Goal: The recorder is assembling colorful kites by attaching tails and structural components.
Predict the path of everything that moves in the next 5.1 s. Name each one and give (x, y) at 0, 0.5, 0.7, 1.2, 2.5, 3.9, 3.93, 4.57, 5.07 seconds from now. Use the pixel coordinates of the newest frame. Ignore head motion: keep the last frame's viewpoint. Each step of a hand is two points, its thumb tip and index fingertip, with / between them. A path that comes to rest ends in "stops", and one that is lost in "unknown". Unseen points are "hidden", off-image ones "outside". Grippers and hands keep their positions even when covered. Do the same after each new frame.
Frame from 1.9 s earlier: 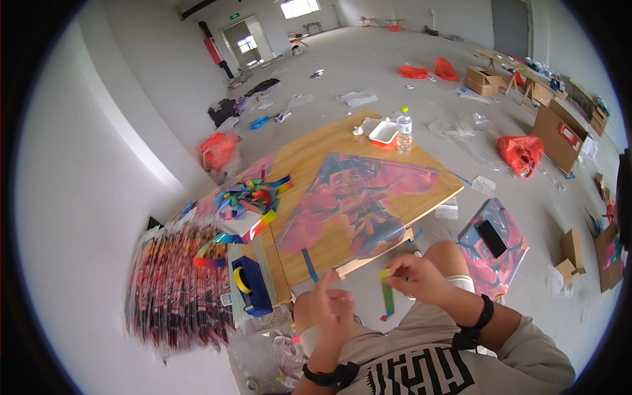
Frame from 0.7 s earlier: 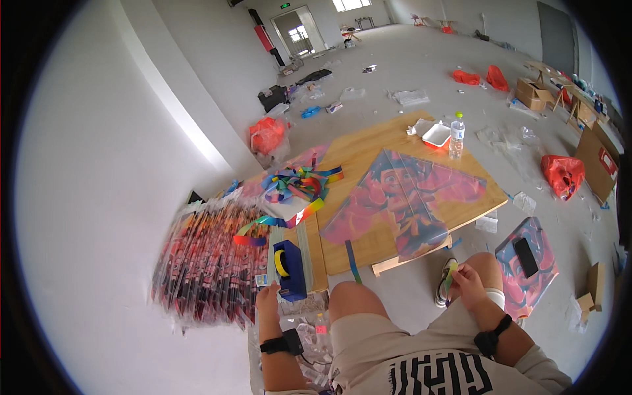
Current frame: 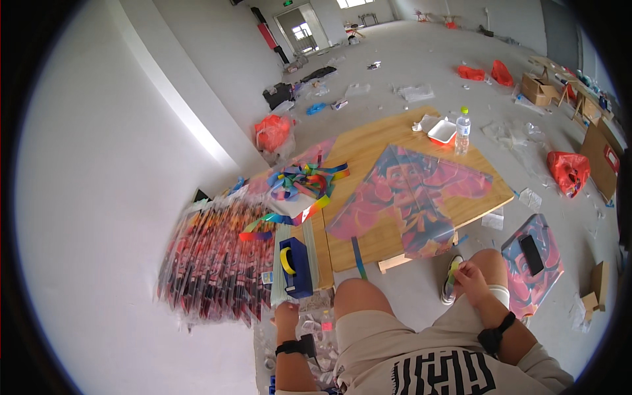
narrow rainbow ribbon tail: (454, 274) (415, 292) (408, 307) (415, 313) (431, 306) stops
left hand: (297, 303)/(295, 306) (381, 294)/(375, 285) (390, 293)/(386, 283) (397, 296)/(393, 277) (392, 290)/(410, 280) (392, 284)/(406, 268) (392, 284)/(406, 268) (388, 284)/(402, 271) (392, 285)/(412, 282)
right hand: (455, 273)/(457, 272) (411, 299)/(411, 294) (410, 309)/(409, 304) (418, 312)/(418, 307) (425, 292)/(426, 291) stops

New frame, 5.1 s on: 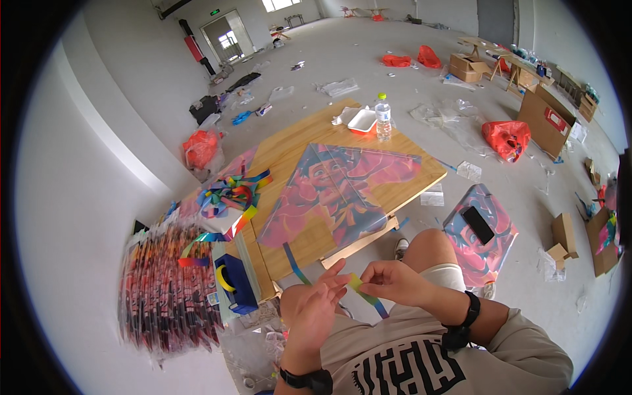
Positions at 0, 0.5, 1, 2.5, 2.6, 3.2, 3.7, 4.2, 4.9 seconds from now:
narrow rainbow ribbon tail: (370, 298) (370, 298) (370, 298) (368, 300) (368, 300) (369, 301) (379, 283) (430, 223) (427, 209)
left hand: (321, 288)/(342, 281) (320, 286)/(342, 272) (321, 286)/(340, 270) (334, 286)/(340, 270) (340, 287)/(339, 271) (354, 288)/(337, 267) (355, 263)/(351, 258) (391, 192)/(388, 186) (400, 184)/(397, 183)
right hand: (364, 291)/(363, 288) (363, 291)/(363, 289) (364, 291)/(362, 289) (359, 289)/(359, 287) (359, 292)/(359, 289) (361, 295)/(360, 292) (374, 288)/(366, 280) (458, 259)/(448, 268) (442, 244)/(441, 254)

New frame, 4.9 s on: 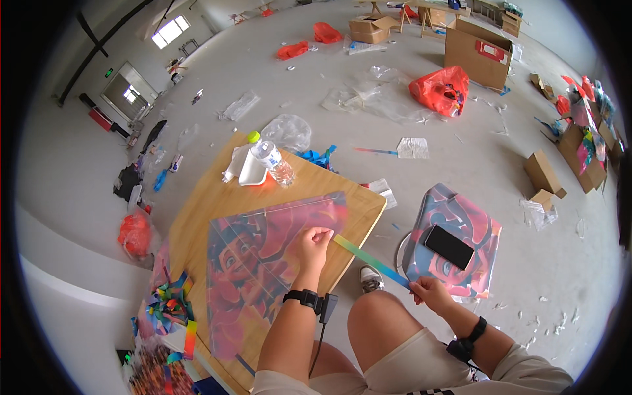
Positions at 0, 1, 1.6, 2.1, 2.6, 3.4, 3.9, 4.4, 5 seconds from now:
pink cartoon kite: (253, 267) (253, 267) (253, 267) (253, 267) (253, 267) (253, 267) hidden hidden (238, 258)
narrow rainbow ribbon tail: (375, 264) (382, 256) (382, 258) (383, 259) (383, 258) (346, 228) stops
left hand: (331, 232)/(328, 232) (336, 227)/(332, 228) (335, 227)/(329, 228) (338, 229)/(332, 230) (329, 227)/(323, 230) (307, 268)/(291, 253) unknown
right hand: (411, 284)/(413, 294) (417, 279)/(419, 289) (417, 279)/(419, 289) (418, 279)/(419, 289) (417, 278)/(418, 289) (430, 305)/(429, 302) (381, 337)/(386, 332) stops

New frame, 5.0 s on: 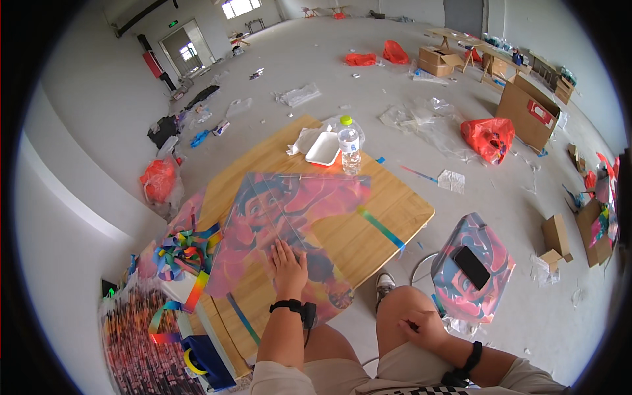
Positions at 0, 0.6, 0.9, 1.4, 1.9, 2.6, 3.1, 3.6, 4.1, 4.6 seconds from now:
wide rainbow ribbon tail: (175, 305) (175, 305) (175, 305) (175, 305) (175, 305) (175, 305) (170, 306) (162, 315) (141, 292) (79, 313)

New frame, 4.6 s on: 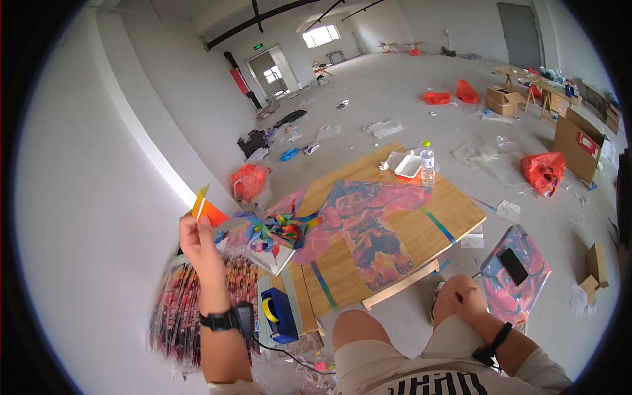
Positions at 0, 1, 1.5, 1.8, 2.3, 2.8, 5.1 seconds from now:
wide rainbow ribbon tail: (214, 214) (429, 309) (421, 319) (416, 320) (409, 313) (429, 310) (385, 340)
left hand: (206, 218)/(208, 222) (420, 319)/(420, 308) (421, 328)/(424, 317) (415, 317)/(410, 309) (409, 314)/(404, 307) (258, 325)/(254, 321) (372, 325)/(358, 307)
right hand: (453, 298)/(454, 296) (437, 301)/(429, 299) (423, 331)/(417, 335) (427, 309)/(424, 305) (420, 313)/(422, 311) (437, 312)/(439, 309) (396, 343)/(393, 338)

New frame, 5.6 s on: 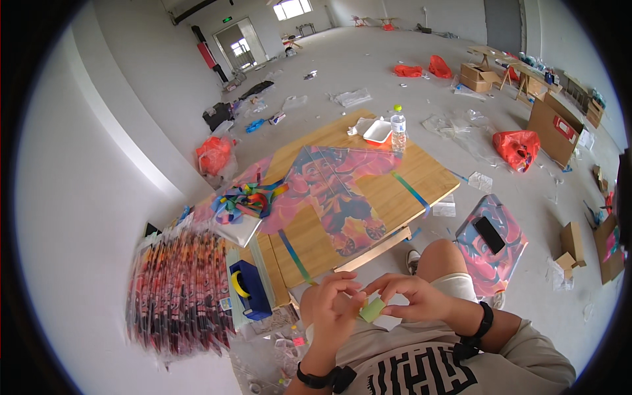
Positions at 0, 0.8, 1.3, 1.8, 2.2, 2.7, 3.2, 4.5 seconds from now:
wide rainbow ribbon tail: (372, 309) (380, 297) (383, 293) (382, 294) (381, 295) (381, 295) (381, 295) (378, 287)
left hand: (363, 294)/(351, 279) (378, 299)/(359, 267) (363, 291)/(372, 288) (363, 288)/(370, 296) (362, 289)/(372, 291) (361, 288)/(372, 285) (360, 288)/(370, 284) (380, 292)/(373, 287)
right hand: (385, 314)/(383, 308) (389, 301)/(388, 295) (391, 291)/(394, 288) (389, 292)/(389, 287) (389, 293)/(388, 289) (388, 295)/(388, 290) (389, 296)/(387, 291) (383, 306)/(390, 300)

